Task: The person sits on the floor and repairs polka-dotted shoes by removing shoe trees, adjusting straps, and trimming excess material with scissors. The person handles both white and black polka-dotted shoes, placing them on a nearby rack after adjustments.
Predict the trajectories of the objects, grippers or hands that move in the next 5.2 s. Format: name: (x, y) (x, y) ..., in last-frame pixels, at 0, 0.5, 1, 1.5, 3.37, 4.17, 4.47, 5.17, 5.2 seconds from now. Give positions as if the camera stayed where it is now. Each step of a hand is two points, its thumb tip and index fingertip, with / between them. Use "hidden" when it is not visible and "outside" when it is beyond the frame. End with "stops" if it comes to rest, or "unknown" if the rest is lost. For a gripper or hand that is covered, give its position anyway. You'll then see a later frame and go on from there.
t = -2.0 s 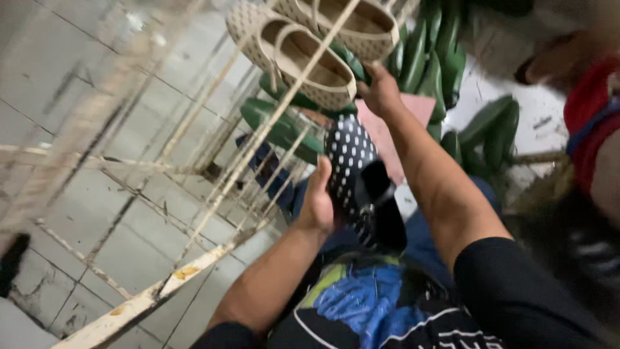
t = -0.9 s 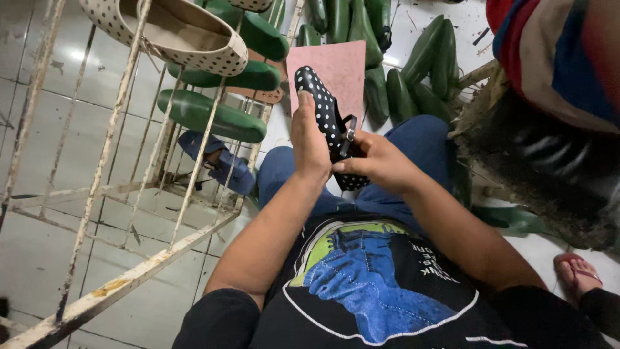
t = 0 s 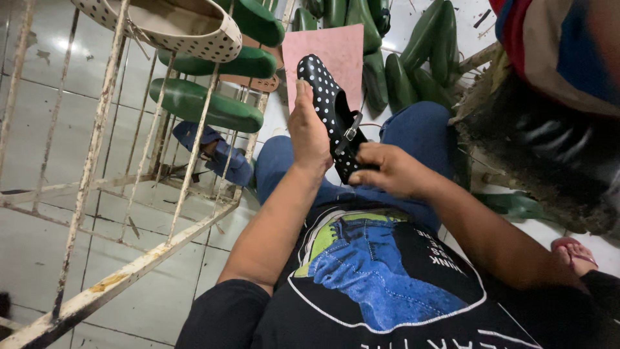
black polka-dot shoe: (334, 116) (314, 103) (351, 122) (343, 78) outside stops
black polka-dot shoe: hidden hidden hidden hidden hidden (414, 87) (389, 85) stops
green plastic shoe last: hidden hidden hidden hidden hidden (430, 61) (408, 62) stops
left hand: (300, 92)/(310, 85) (241, 98)/(295, 66) (320, 107)/(374, 118) (242, 67)/(288, 47) (289, 117)/(304, 110) (364, 49)/(363, 54) (340, 52)/(337, 59) (330, 61)/(330, 69) (329, 63)/(329, 71)
right hand: (352, 182)/(361, 174) (395, 100)/(382, 80) (370, 39)/(360, 29) (414, 91)/(403, 73) unknown

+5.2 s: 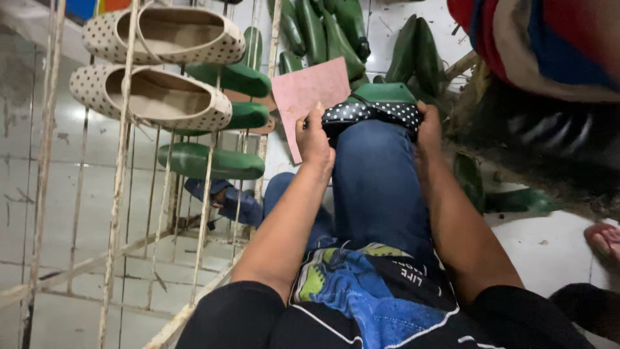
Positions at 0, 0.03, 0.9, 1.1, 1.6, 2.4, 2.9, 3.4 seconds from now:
black polka-dot shoe: (373, 114) (371, 115) (328, 197) (294, 212) (295, 179) (351, 81) (345, 61) (336, 79)
green plastic shoe last: (384, 94) (381, 93) (350, 181) (366, 138) (325, 105) (248, 42) stops
left hand: (315, 103)/(317, 108) (315, 105)/(317, 110) (284, 163)/(287, 164) (261, 170)/(278, 175) (271, 149)/(313, 156) (318, 60)/(336, 75) (306, 38)/(328, 20) (296, 58)/(301, 34)
right hand: (422, 89)/(406, 93) (421, 90)/(404, 92) (364, 198)/(371, 178) (397, 155)/(407, 134) (236, 49)/(236, 17) (367, 76)/(369, 50) (384, 93)/(383, 74) (356, 140)/(362, 136)

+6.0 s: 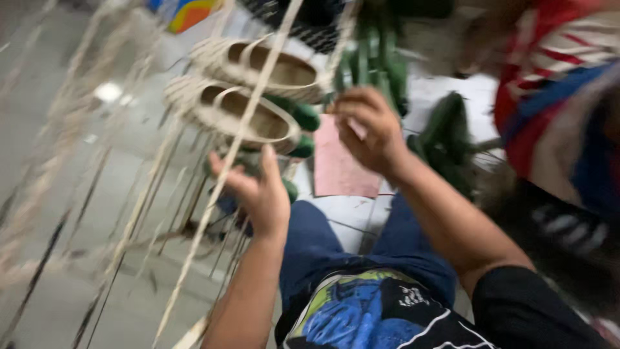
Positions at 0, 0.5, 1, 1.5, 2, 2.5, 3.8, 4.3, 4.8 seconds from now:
cream polka-dot shoe: (234, 114) (247, 128) (325, 165) (421, 228) (380, 169) (400, 176) (399, 175) (407, 167) (412, 165)
red-handled scissors: hidden hidden hidden (444, 193) (447, 214) (438, 232) (446, 202) (455, 199) (460, 201)
left hand: (272, 148)/(214, 149) (308, 150)/(293, 143) (379, 168)/(353, 150) (450, 180)/(462, 173) (380, 160)/(369, 140) (391, 179)/(386, 147) (419, 175)/(416, 154) (422, 172)/(412, 146) (425, 171)/(414, 145)

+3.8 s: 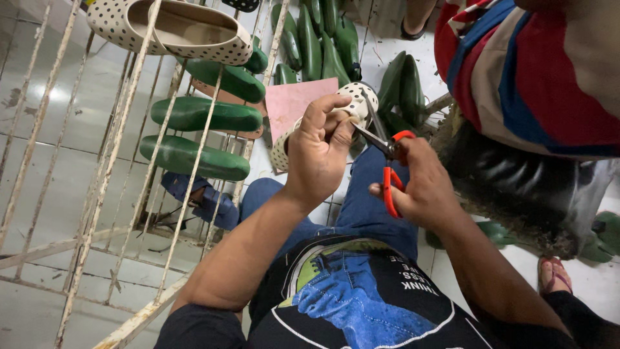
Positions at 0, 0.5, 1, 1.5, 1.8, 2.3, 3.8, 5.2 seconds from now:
cream polka-dot shoe: (329, 121) (337, 113) (341, 109) (340, 113) (355, 115) (318, 125) (332, 129) (328, 126)
red-handled scissors: (389, 152) (395, 147) (400, 148) (398, 150) (408, 152) (404, 157) (413, 196) (411, 199)
left hand: (353, 122)/(347, 99) (356, 119)/(341, 91) (357, 117)/(342, 90) (356, 117)/(339, 90) (363, 125)/(338, 87) (358, 133)/(339, 88) (347, 154)/(356, 94) (346, 160)/(366, 106)
right hand: (375, 190)/(399, 144) (377, 184)/(410, 136) (385, 177)/(413, 142) (389, 180)/(409, 156) (393, 177)/(410, 150) (392, 186)/(418, 158) (457, 216)/(403, 209) (421, 214)/(402, 210)

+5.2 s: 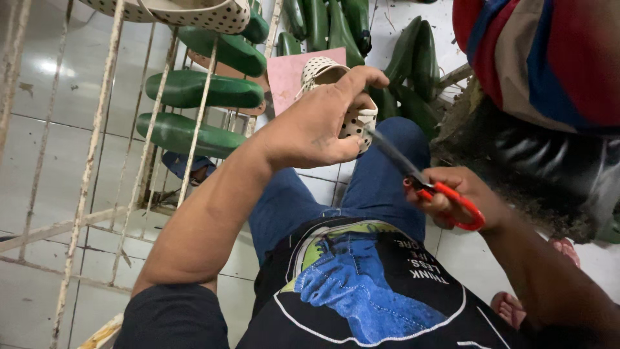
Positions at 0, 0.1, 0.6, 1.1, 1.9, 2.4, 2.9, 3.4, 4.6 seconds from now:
cream polka-dot shoe: (339, 102) (335, 101) (300, 108) (146, 56) (152, 68) stops
cream polka-dot shoe: (170, 10) (170, 10) (170, 10) outside (328, 61) (342, 65) (337, 72) (325, 70) (326, 68)
red-handled scissors: (422, 182) (431, 169) (436, 105) (276, 13) (452, 90) (399, 123) (394, 123) (396, 123) (400, 135)
left hand: (357, 140)/(382, 80) (359, 142)/(377, 79) (383, 186)/(409, 159) (246, 91)/(232, 52) (374, 131)/(378, 90) (357, 98)/(367, 83) (361, 95)/(368, 95) (353, 96)/(360, 73) (357, 102)/(357, 80)
right hand: (434, 199)/(412, 194) (440, 170)/(419, 181) (435, 121)/(424, 116) outside/(256, 4) (382, 105)/(438, 60) (381, 148)/(410, 116) (380, 155)/(412, 117) (385, 153)/(405, 130) (387, 165)/(416, 135)

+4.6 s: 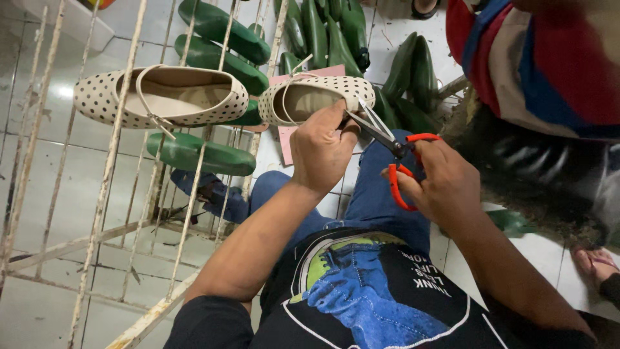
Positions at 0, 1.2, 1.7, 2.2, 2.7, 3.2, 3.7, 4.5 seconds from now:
cream polka-dot shoe: (316, 100) (339, 106) (355, 116) (355, 114) (352, 112) (346, 115) (342, 120) (353, 162)
red-handled scissors: (398, 150) (407, 155) (412, 184) (414, 183) (413, 183) (414, 184) (430, 183) (408, 144)
left hand: (354, 122)/(353, 101) (366, 126)/(362, 110) (364, 155)/(363, 123) (364, 157)/(366, 124) (361, 155)/(365, 123) (356, 153)/(362, 123) (364, 159)/(355, 116) (361, 153)/(363, 117)
right hand: (387, 180)/(414, 151) (395, 179)/(413, 161) (443, 197)/(402, 201) (450, 187)/(407, 203) (428, 191)/(406, 199) (415, 204)/(411, 197) (419, 205)/(422, 167) (381, 172)/(391, 138)

